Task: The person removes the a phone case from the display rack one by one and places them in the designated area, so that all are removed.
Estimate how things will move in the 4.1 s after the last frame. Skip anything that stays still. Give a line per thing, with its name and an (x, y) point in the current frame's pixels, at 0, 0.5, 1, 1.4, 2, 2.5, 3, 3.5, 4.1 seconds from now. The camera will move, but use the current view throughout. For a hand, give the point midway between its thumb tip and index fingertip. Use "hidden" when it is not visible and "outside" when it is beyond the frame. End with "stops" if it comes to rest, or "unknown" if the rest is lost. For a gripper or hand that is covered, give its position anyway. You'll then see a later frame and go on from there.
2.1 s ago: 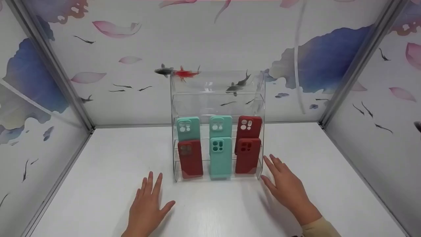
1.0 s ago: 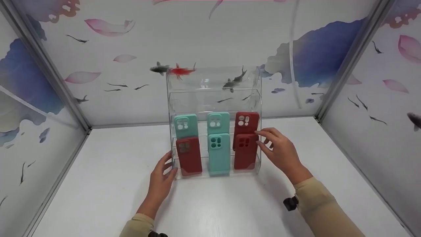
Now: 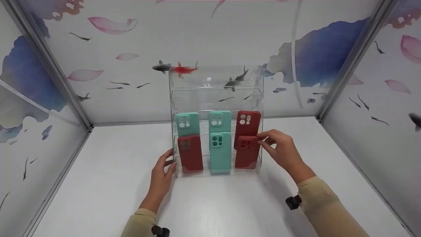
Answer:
dark red phone case: (247, 152) (246, 152) (239, 150) (212, 178) (196, 211) (191, 217) stops
right hand: (261, 141) (258, 144) (252, 141) (229, 161) (206, 187) (202, 193) (201, 195) (200, 197) (213, 178)

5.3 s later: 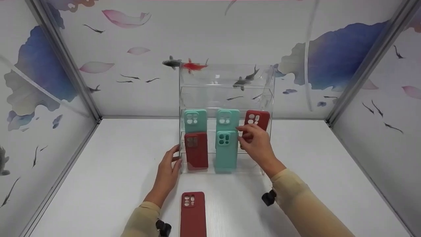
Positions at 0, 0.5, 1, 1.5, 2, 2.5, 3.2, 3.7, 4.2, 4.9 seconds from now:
mint green phone case: (226, 151) (227, 151) (226, 151) (227, 151) (227, 146) (224, 160) (221, 197) (219, 209) (219, 214) (219, 216)
right hand: (239, 134) (239, 136) (240, 137) (240, 138) (240, 135) (238, 145) (232, 172) (229, 184) (228, 190) (227, 194)

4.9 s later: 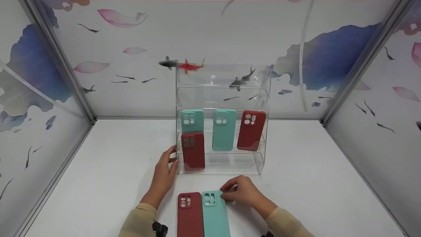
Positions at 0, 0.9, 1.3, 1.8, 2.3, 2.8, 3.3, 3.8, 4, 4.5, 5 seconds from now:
dark red phone case: (193, 151) (193, 151) (193, 151) (193, 151) (194, 151) (195, 151) (195, 152) (200, 147) (202, 147) (206, 152) (215, 158)
right hand: (224, 194) (217, 171) (212, 152) (205, 135) (205, 137) (206, 138) (207, 140) (213, 136) (216, 135) (219, 140) (227, 145)

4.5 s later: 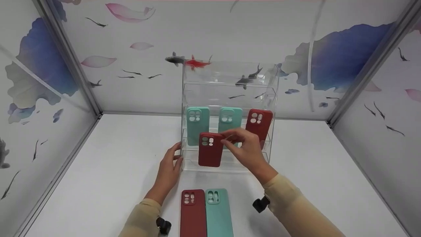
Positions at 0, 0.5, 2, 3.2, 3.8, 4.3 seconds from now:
dark red phone case: (211, 149) (220, 156) (247, 188) (244, 214) stops
right hand: (225, 138) (232, 143) (261, 167) (251, 189) stops

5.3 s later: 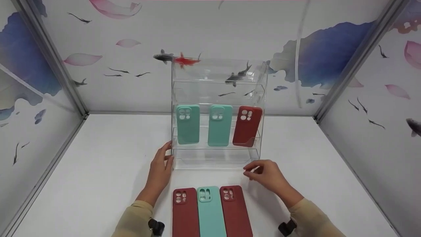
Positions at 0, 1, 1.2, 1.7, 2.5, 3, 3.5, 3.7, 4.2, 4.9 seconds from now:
dark red phone case: (247, 126) (247, 126) (247, 126) (247, 127) (249, 127) (252, 124) (252, 120) (251, 122) (252, 147) (259, 182)
right hand: (247, 172) (266, 118) (264, 116) (262, 115) (265, 117) (270, 116) (272, 114) (272, 116) (270, 134) (271, 162)

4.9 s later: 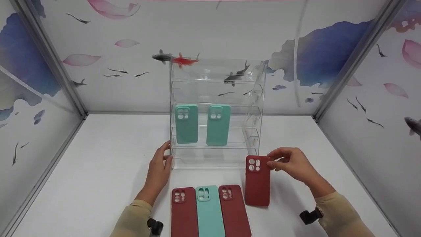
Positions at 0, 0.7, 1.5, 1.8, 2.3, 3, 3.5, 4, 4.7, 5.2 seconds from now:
dark red phone case: (258, 181) (258, 202) (258, 209) stops
right hand: (270, 161) (264, 179) (263, 184) (262, 185) (262, 184) (259, 164) (246, 145) (235, 126) (233, 107) (232, 111)

